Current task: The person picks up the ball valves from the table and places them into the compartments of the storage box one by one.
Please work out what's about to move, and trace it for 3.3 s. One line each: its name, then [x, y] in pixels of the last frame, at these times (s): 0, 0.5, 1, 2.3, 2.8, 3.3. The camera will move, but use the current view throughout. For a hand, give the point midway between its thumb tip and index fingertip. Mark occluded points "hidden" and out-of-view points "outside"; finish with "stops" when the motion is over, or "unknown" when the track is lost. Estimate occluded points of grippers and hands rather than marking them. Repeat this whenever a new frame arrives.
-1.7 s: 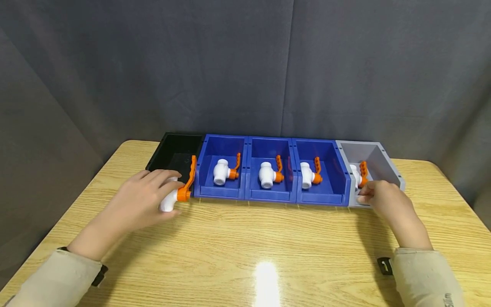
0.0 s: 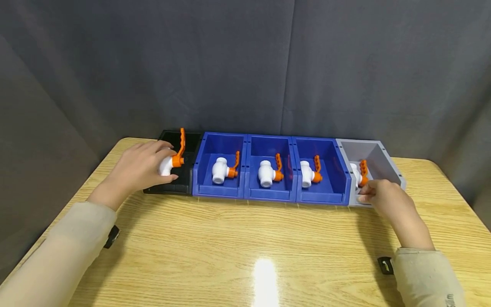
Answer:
white ball valve with orange handle: [172, 162] [176, 160] [182, 159] [182, 169] [178, 174] hidden
left hand: [181, 166] [184, 165] [188, 165] [191, 172] [195, 161] [200, 148]

